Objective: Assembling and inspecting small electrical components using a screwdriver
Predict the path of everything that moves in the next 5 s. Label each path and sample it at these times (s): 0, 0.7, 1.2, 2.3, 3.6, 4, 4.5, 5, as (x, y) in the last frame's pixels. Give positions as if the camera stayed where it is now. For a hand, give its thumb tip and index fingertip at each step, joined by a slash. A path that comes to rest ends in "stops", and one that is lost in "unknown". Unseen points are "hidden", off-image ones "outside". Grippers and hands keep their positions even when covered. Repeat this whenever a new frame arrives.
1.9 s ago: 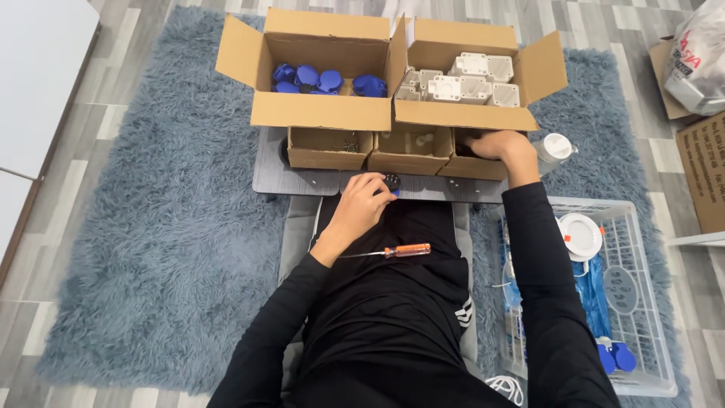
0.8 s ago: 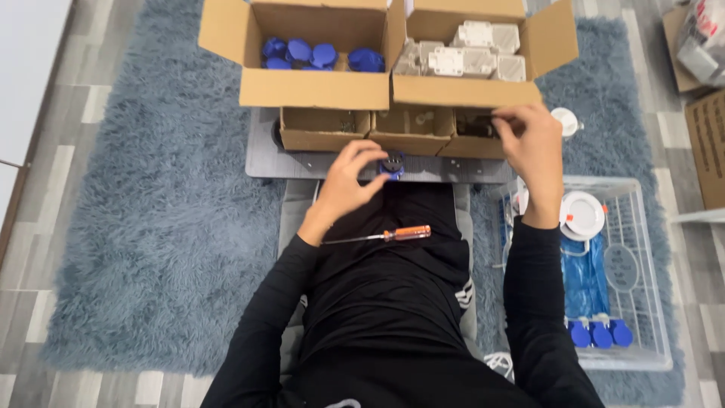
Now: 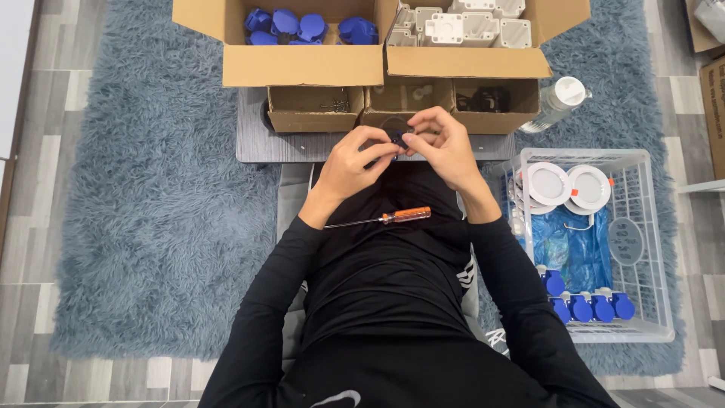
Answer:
blue lidded socket with black core: (394, 145) (394, 145) (394, 145) (394, 145) (391, 146) (387, 147) (387, 147) (390, 163)
black rubber gasket: (394, 129) (389, 140) (389, 141) (390, 143) (391, 143) (387, 145) (387, 147) (392, 162)
left hand: (391, 148)/(395, 148) (376, 144)/(381, 142) (377, 149)/(379, 147) (379, 149)/(383, 150) (394, 169)/(381, 137) (392, 168)/(380, 129) (391, 167)/(382, 128) (395, 175)/(396, 148)
right hand: (408, 136)/(411, 119) (401, 144)/(400, 135) (400, 145)/(399, 141) (403, 146)/(401, 145) (405, 153)/(399, 152) (401, 156)/(397, 154) (400, 157)/(399, 155) (407, 148)/(405, 141)

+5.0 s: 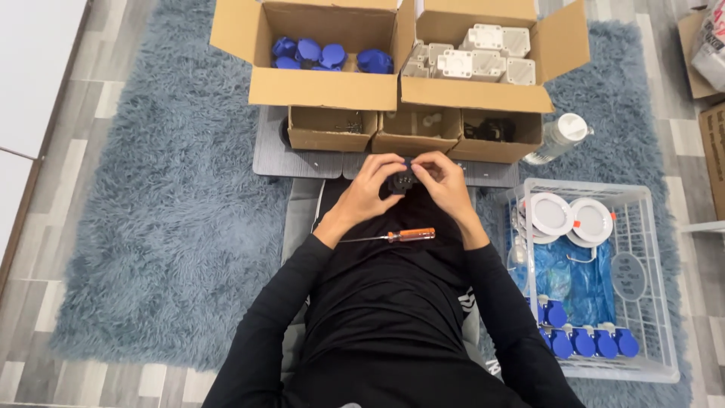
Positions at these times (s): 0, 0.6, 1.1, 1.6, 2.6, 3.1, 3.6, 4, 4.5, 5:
blue lidded socket with black core: (400, 180) (406, 184) (404, 174) (398, 172) (366, 162) (371, 163) (372, 165) (374, 167) (390, 173) (391, 173)
black rubber gasket: (400, 181) (406, 186) (404, 175) (398, 171) (366, 161) (372, 163) (373, 165) (375, 167) hidden hidden
white plastic socket housing: (455, 63) (455, 63) (455, 63) (455, 63) (448, 59) (481, 75) (462, 156) (451, 160) (420, 162) (410, 165)
left hand: (402, 193)/(406, 167) (406, 198)/(410, 173) (393, 174)/(395, 166) (386, 171)/(385, 161) (342, 144)/(370, 137) (351, 147)/(375, 137) (383, 196)/(375, 134) (388, 196)/(378, 134) (402, 198)/(381, 155) (408, 195)/(385, 152)
right hand: (415, 169)/(413, 163) (419, 172)/(422, 162) (416, 166)/(415, 157) (408, 161)/(407, 155) (447, 78)/(444, 52) (493, 78)/(499, 45) (452, 187)/(471, 133) (435, 186)/(459, 141) (409, 170)/(422, 152) (388, 182)/(408, 160)

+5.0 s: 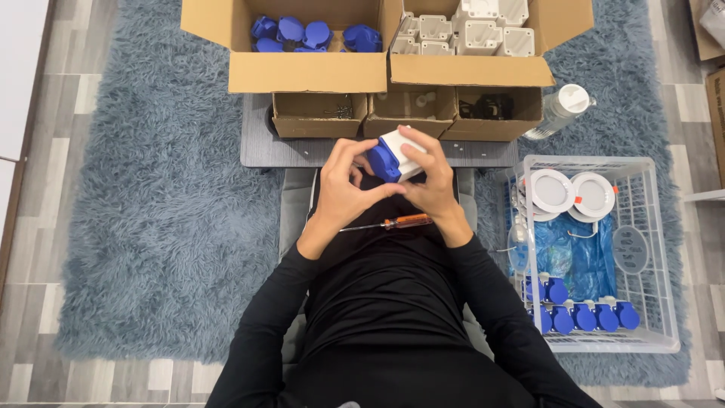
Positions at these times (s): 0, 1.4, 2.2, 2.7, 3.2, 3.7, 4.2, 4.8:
blue lidded socket with black core: (383, 162) (361, 179) (351, 171) (348, 169) (349, 170) (352, 175) (360, 185) (380, 200)
white plastic socket housing: (402, 152) (381, 175) (372, 169) (368, 166) (367, 166) (367, 166) (360, 161) (377, 179)
left hand: (402, 183)/(376, 139) (368, 172)/(373, 160) (353, 163)/(363, 153) (352, 162)/(361, 148) (352, 161)/(359, 147) (360, 168)/(364, 148) (379, 187)/(361, 148) (392, 210)/(378, 161)
right hand: (381, 171)/(399, 146) (364, 96)/(388, 101) (399, 115)/(396, 88) (383, 173)/(381, 163) (379, 180)/(379, 170) (385, 177)/(382, 168) (386, 170)/(386, 165) (392, 161)/(376, 178)

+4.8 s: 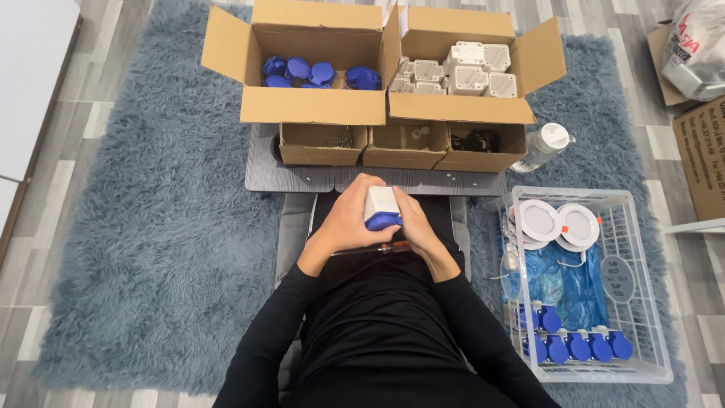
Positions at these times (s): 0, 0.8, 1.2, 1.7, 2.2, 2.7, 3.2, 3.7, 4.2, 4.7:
blue lidded socket with black core: (384, 220) (379, 178) (376, 176) (375, 175) (384, 181) stops
white plastic socket housing: (382, 201) (370, 189) (368, 187) (368, 187) (377, 194) stops
orange-handled screwdriver: (385, 248) (385, 248) (384, 251) (405, 234) (415, 139) (396, 131) (393, 130) (386, 129) (382, 134) (387, 136)
left hand: (395, 230)/(382, 184) (388, 198)/(369, 172) (388, 194)/(366, 170) (389, 195)/(366, 167) (388, 209)/(367, 175) (369, 378)/(396, 383) (392, 404)/(385, 399) outside (412, 334)/(419, 346) (338, 139)/(338, 131)
right hand: (395, 185)/(379, 201) (365, 223)/(365, 228) (393, 253)/(393, 244) (423, 243)/(418, 227) (439, 136)/(463, 115) (408, 131)/(427, 112) (404, 129)/(420, 111) (396, 129)/(413, 110) (385, 136)/(397, 115) (390, 132)/(404, 113)

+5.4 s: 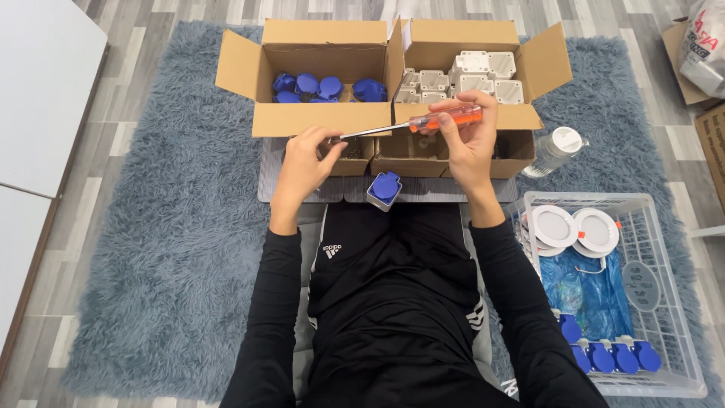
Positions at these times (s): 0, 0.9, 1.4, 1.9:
orange-handled screwdriver: (415, 125) (431, 118) stops
left hand: (343, 148)/(344, 136) (329, 132)/(329, 124) (332, 134)/(330, 124) (329, 139)/(328, 129)
right hand: (444, 113)/(461, 96) (469, 106)/(484, 92) (475, 102)/(488, 90) (467, 112)/(483, 94)

